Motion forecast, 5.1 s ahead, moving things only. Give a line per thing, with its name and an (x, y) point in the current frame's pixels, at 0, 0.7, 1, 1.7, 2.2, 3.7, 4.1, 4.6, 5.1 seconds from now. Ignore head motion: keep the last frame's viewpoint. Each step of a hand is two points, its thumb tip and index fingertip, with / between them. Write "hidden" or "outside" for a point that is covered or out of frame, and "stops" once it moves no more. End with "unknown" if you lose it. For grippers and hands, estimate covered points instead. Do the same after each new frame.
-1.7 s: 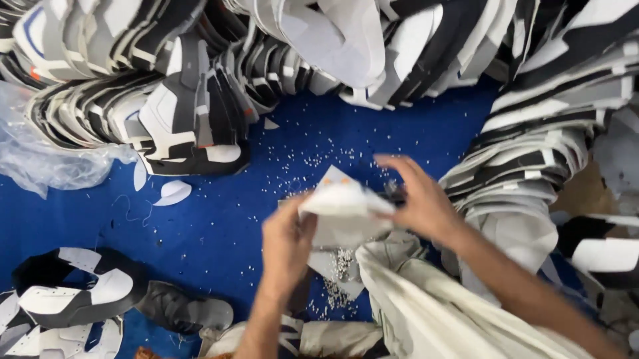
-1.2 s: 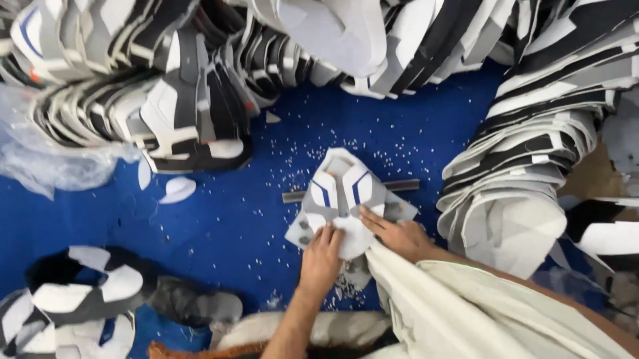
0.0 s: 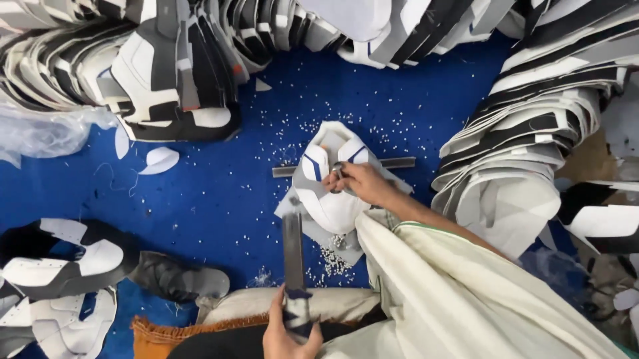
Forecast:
flat metal striking bar with taped handle: (295, 269) (296, 234) (272, 349) (287, 324) (291, 289) (329, 192) (268, 243) (310, 229) (255, 335)
small metal hole punch: (337, 174) (345, 155) (339, 161) (338, 165) (336, 157) hidden (321, 167) stops
left hand: (314, 324)/(283, 283) (324, 277)/(305, 265) (321, 319)/(287, 314) (323, 273)/(310, 267) (324, 258)/(299, 254) (335, 242)/(311, 226) (313, 280)/(292, 278) (325, 270)/(304, 260) (311, 284)/(289, 283)
right hand: (340, 180)/(334, 181) (340, 160)/(337, 163) (338, 171)/(334, 171) (339, 171)/(332, 166) (334, 161)/(329, 157) (341, 158)/(335, 145) (318, 177)/(314, 176) (326, 196)/(315, 189) (322, 173)/(315, 172)

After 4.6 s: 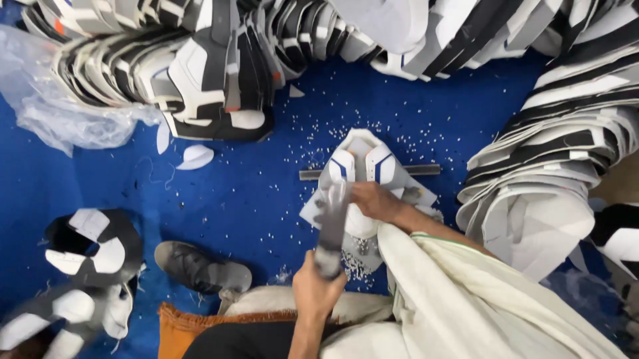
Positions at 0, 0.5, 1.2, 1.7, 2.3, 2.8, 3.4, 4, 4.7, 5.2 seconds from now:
white and grey shoe upper with blue stripes: (359, 179) (359, 179) (359, 179) (359, 179) (359, 179) (359, 179) (359, 179) (94, 139) hidden hidden
flat metal striking bar with taped handle: (332, 227) (279, 319) (333, 213) (329, 222) (278, 322) (262, 328) (322, 285) (344, 282) stops
small metal hole punch: (346, 168) (346, 168) (346, 171) (345, 173) (338, 160) (351, 137) (426, 133) (435, 158) (446, 185) hidden
left hand: (343, 269)/(323, 258) (331, 280)/(310, 277) (334, 255)/(319, 248) (340, 252)/(319, 242) (327, 270)/(302, 263) (319, 291)/(299, 294) (320, 316)/(297, 302) (223, 195)/(220, 186) (342, 193)/(327, 175) (345, 192)/(332, 170)
right hand: (348, 198)/(338, 190) (347, 175)/(340, 173) (344, 185)/(336, 174) (344, 176)/(337, 165) (342, 163)/(331, 157) (345, 142)/(344, 146) (421, 141)/(413, 132) (425, 162)/(418, 152) (438, 182)/(437, 181) (555, 188)/(532, 145)

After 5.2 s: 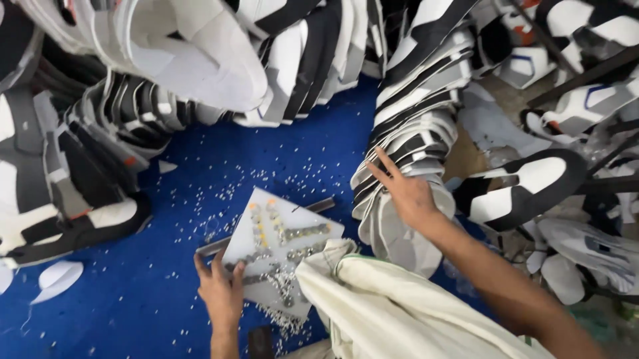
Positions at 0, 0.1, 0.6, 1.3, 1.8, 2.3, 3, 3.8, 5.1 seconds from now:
white and grey shoe upper with blue stripes: (401, 229) (401, 229) (406, 180) (426, 206) (251, 240) (206, 199) (257, 252) (251, 247) (251, 247)
flat metal striking bar with taped handle: (261, 344) (261, 344) (261, 344) (261, 344) (261, 344) (261, 344) (261, 344) outside outside
small metal hole punch: hidden hidden hidden hidden (339, 200) (253, 167) (313, 209) (262, 232) (267, 234)
nested stack of black, white and grey shoe uppers: (419, 125) (420, 122) (435, 94) (405, 128) stops
left hand: (242, 264)/(220, 249) (244, 263)/(223, 247) (228, 350)/(215, 331) (264, 335)/(254, 310) (248, 306)/(182, 279) (199, 222)/(200, 186) (284, 313)/(280, 280) outside outside
right hand: (402, 192)/(371, 165) (395, 170)/(376, 153) (414, 117)/(406, 109) (416, 215)/(407, 214) (307, 211)/(310, 203) (262, 182)/(238, 160) (301, 219)/(297, 217) (263, 246)/(265, 243) (264, 241)/(255, 240)

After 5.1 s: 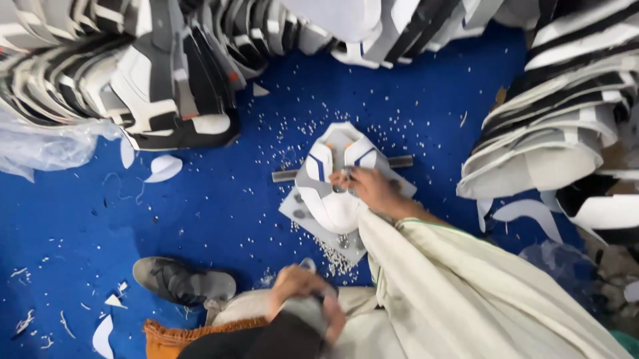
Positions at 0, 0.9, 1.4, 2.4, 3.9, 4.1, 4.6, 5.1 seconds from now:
flat metal striking bar with taped handle: (290, 329) (310, 227) (306, 212) (320, 252) (271, 333) (303, 231) (304, 223) (305, 215)
small metal hole punch: (348, 177) (354, 151) (355, 151) (346, 170) (324, 178) (331, 175) (320, 176) (322, 163)
left hand: (324, 295)/(312, 292) (341, 266)/(319, 260) (333, 257)/(315, 250) (341, 252)/(323, 248) (301, 286)/(292, 279) (326, 270)/(308, 261) (325, 264)/(305, 258) (323, 253)/(306, 248)
right hand: (344, 182)/(336, 179) (346, 157)/(342, 159) (347, 156)/(342, 157) (345, 165)/(336, 159) (322, 181)/(319, 179) (325, 184)/(322, 180) (327, 185)/(320, 176) (330, 176)/(317, 162)

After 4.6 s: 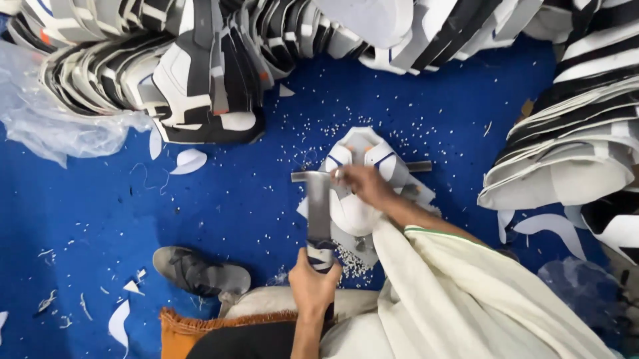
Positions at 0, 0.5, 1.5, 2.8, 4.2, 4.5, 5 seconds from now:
black and white shoe upper: (184, 72) (184, 72) (184, 72) (181, 65) (358, 177) stops
flat metal striking bar with taped handle: (319, 221) (321, 213) (272, 314) (318, 264) stops
small metal hole punch: (336, 176) (339, 163) (340, 147) (453, 162) hidden hidden (357, 171)
left hand: (337, 264)/(318, 256) (336, 253)/(320, 247) (321, 263)/(303, 252) (213, 118)/(143, 97) (333, 224)/(348, 209) (351, 238)/(361, 218) (328, 309)/(297, 262)
right hand: (344, 185)/(337, 176) (347, 176)/(335, 162) (340, 152)/(335, 148) (442, 161)/(428, 158) (386, 222)/(376, 188) (383, 227)/(369, 199) (355, 174)/(356, 176)

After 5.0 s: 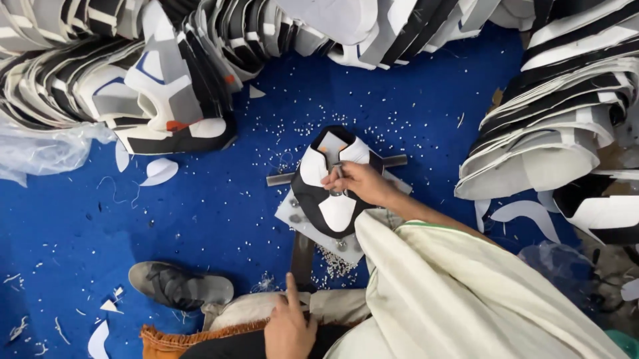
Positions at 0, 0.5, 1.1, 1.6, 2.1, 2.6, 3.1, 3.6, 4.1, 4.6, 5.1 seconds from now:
flat metal striking bar with taped handle: (302, 274) (268, 269) (292, 242) (331, 222) (325, 242) (325, 256) (290, 319) (277, 332) (283, 245) (257, 358) (203, 341)
small metal hole punch: (338, 175) (341, 182) (342, 165) (341, 175) (340, 185) (341, 174) (343, 157) (350, 140) (345, 144) (321, 176) (323, 162)
left hand: (317, 317)/(283, 272) (308, 332)/(258, 293) (329, 285)/(311, 275) (334, 264)/(315, 255) (340, 258)/(318, 250) (337, 250)/(316, 236) (335, 270)/(313, 261) (328, 288)/(294, 283) (320, 279)/(301, 273) (310, 318)/(288, 317) (307, 312)/(285, 313)
right hand: (337, 178)/(337, 179) (338, 188)/(327, 180) (340, 169)/(338, 175) (344, 189)/(335, 185) (347, 185)/(339, 176) (347, 171)/(336, 165) (340, 165)/(334, 159) (347, 142)/(345, 146) (342, 144)/(338, 146) (321, 187)/(318, 189) (320, 173)/(316, 173)

